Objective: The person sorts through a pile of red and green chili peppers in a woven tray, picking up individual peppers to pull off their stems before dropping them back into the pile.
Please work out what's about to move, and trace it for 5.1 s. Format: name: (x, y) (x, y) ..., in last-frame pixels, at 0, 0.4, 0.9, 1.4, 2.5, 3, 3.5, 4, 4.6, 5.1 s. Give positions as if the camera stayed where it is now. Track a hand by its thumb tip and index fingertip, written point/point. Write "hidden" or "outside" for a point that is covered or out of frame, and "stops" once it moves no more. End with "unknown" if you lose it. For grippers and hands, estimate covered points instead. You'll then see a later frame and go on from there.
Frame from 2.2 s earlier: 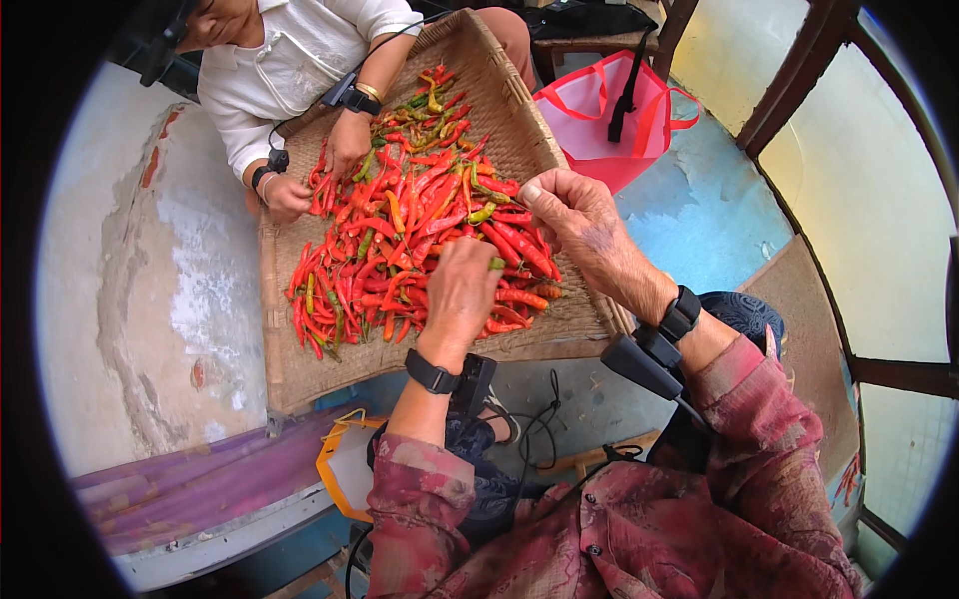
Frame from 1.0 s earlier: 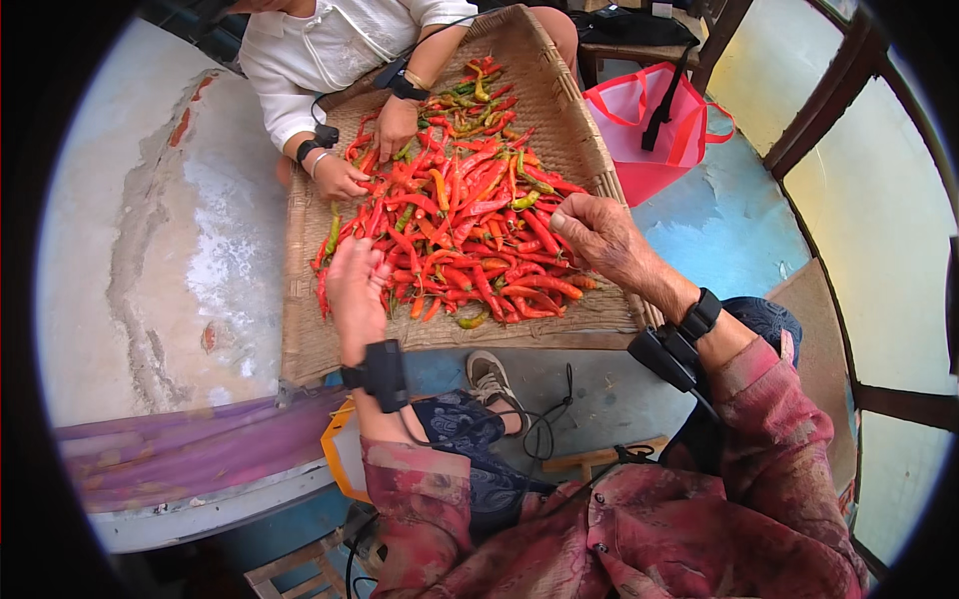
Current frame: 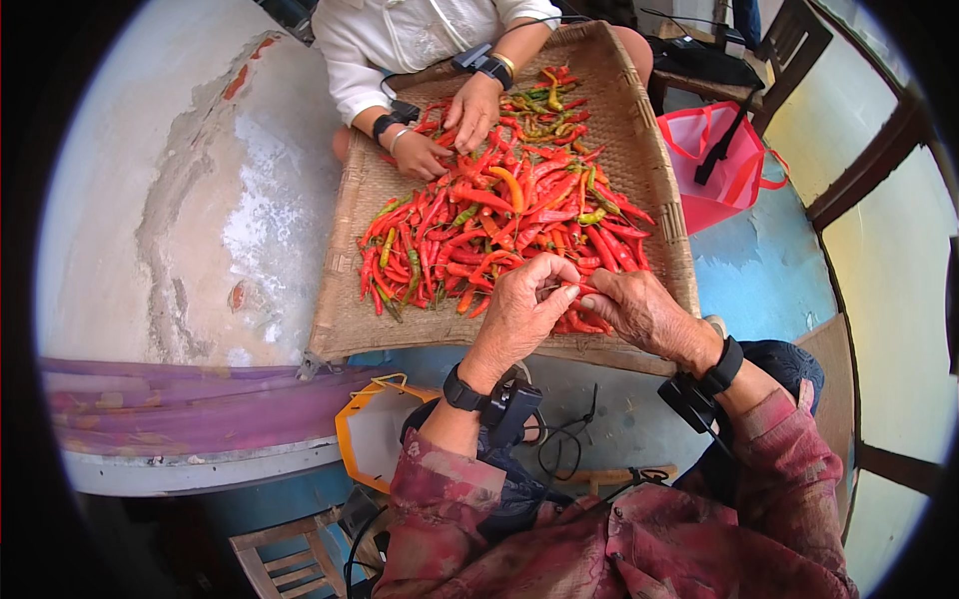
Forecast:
red chili pepper: (581, 283) (420, 218) hidden hidden hidden hidden hidden hidden hidden hidden
orange-red chili pepper: (607, 301) (607, 301) (607, 301) (584, 274) hidden hidden hidden hidden hidden hidden
long curved orange-red chili pepper: hidden hidden hidden hidden (571, 244) (593, 256) (469, 212) hidden hidden hidden
orange-red chili pepper: hidden hidden hidden hidden hidden hidden hidden hidden (566, 254) (612, 325)
left hand: (573, 289)/(573, 278) (393, 238)/(386, 228) (576, 310)/(582, 294) (582, 278)/(577, 265) (558, 263)/(553, 260) (585, 268)/(584, 267) (414, 213)/(422, 212) (572, 323)/(577, 309) (578, 268)/(580, 254) (579, 265)/(583, 259)
right hand: (586, 304)/(601, 297) (611, 269)/(620, 270) (618, 249)/(625, 252) (596, 283)/(600, 263) (633, 235)/(637, 241) (599, 265)/(609, 267) (588, 271)/(588, 266) (627, 235)/(623, 242) (603, 249)/(597, 283) (588, 273)/(594, 296)

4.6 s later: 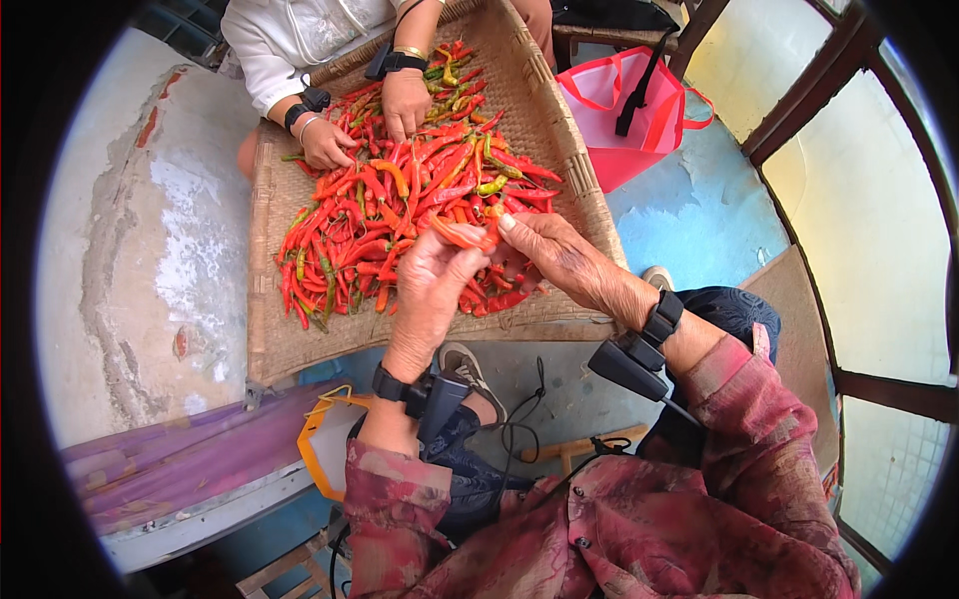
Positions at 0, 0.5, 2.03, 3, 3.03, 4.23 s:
orange-red chili pepper: (462, 235) (527, 300) hidden hidden hidden hidden
thick red chili pepper: hidden hidden (491, 266) (442, 258) (419, 242) hidden
left hand: (476, 248)/(477, 232) (478, 244)/(484, 236) (491, 255)/(489, 241) (407, 242)/(409, 240) (378, 236)/(380, 234) (438, 232)/(438, 225)
right hand: (500, 221)/(503, 259) (489, 251)/(503, 273) (497, 220)/(501, 255) (474, 287)/(493, 293) (480, 280)/(497, 288) (478, 274)/(497, 287)

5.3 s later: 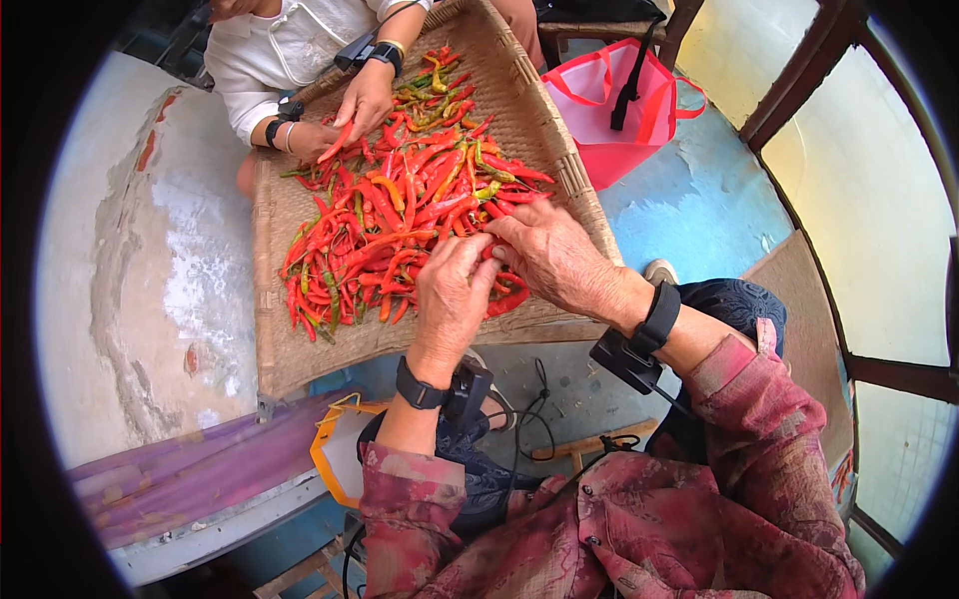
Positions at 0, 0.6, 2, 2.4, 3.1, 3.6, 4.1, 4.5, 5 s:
red chili pepper: hidden hidden hidden hidden (477, 222) (519, 299) hidden hidden hidden
orange-red chili pepper: hidden hidden hidden hidden hidden hidden hidden (484, 249) (497, 219)
left hand: (491, 264)/(485, 243) (401, 250)/(390, 247) (404, 232)/(417, 241) (354, 248)/(355, 252) (495, 265)/(475, 252) (466, 250)/(481, 237) (354, 249)/(360, 238) (463, 265)/(456, 259) (479, 260)/(470, 253)
right hand: (502, 245)/(502, 232) (490, 267)/(502, 271) (485, 263)/(503, 262) (505, 226)/(521, 230) (482, 238)/(488, 237) (480, 250)/(474, 280) (502, 199)/(513, 226) (504, 205)/(514, 232) (487, 231)/(489, 246)

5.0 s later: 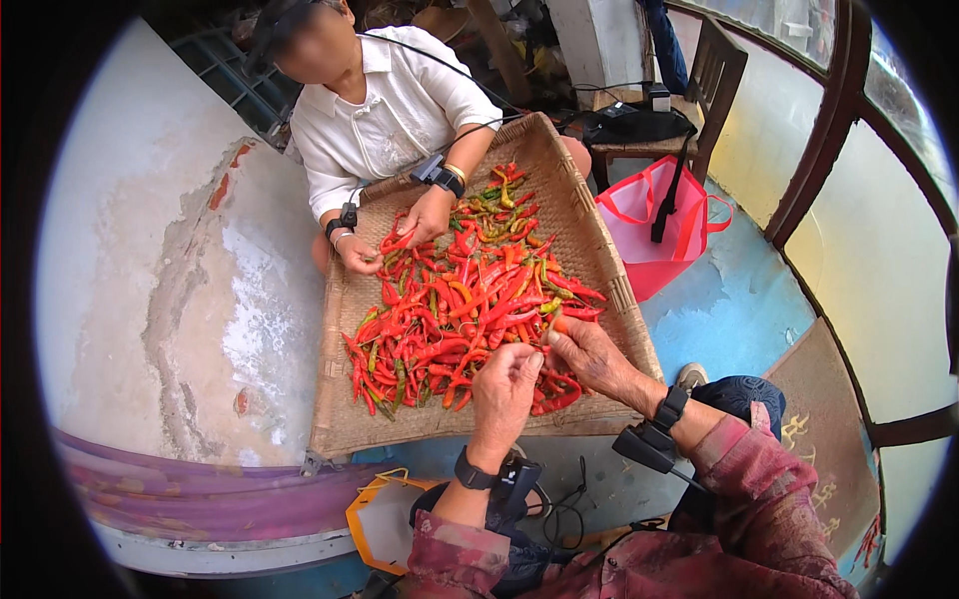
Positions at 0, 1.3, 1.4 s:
right hand: (551, 336)/(550, 349) (568, 367)/(560, 348) (568, 374)/(560, 354)

